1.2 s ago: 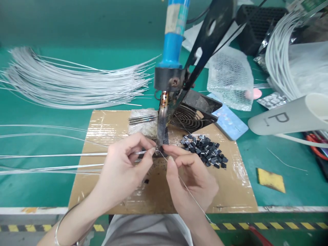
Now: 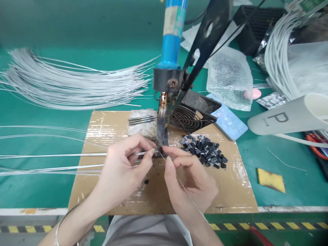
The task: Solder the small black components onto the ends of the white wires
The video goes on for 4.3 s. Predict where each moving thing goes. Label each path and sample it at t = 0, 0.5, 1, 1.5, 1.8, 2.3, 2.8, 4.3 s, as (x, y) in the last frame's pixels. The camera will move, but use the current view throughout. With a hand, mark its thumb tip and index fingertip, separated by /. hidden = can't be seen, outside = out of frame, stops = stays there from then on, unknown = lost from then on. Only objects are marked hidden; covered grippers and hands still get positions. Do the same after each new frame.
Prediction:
right hand: (165, 162)/(167, 171) (166, 163)/(167, 172) (164, 162)/(166, 170) (166, 164)/(167, 173) (165, 163)/(166, 171) (163, 163)/(165, 169) (164, 162)/(165, 167) (164, 162)/(164, 165)

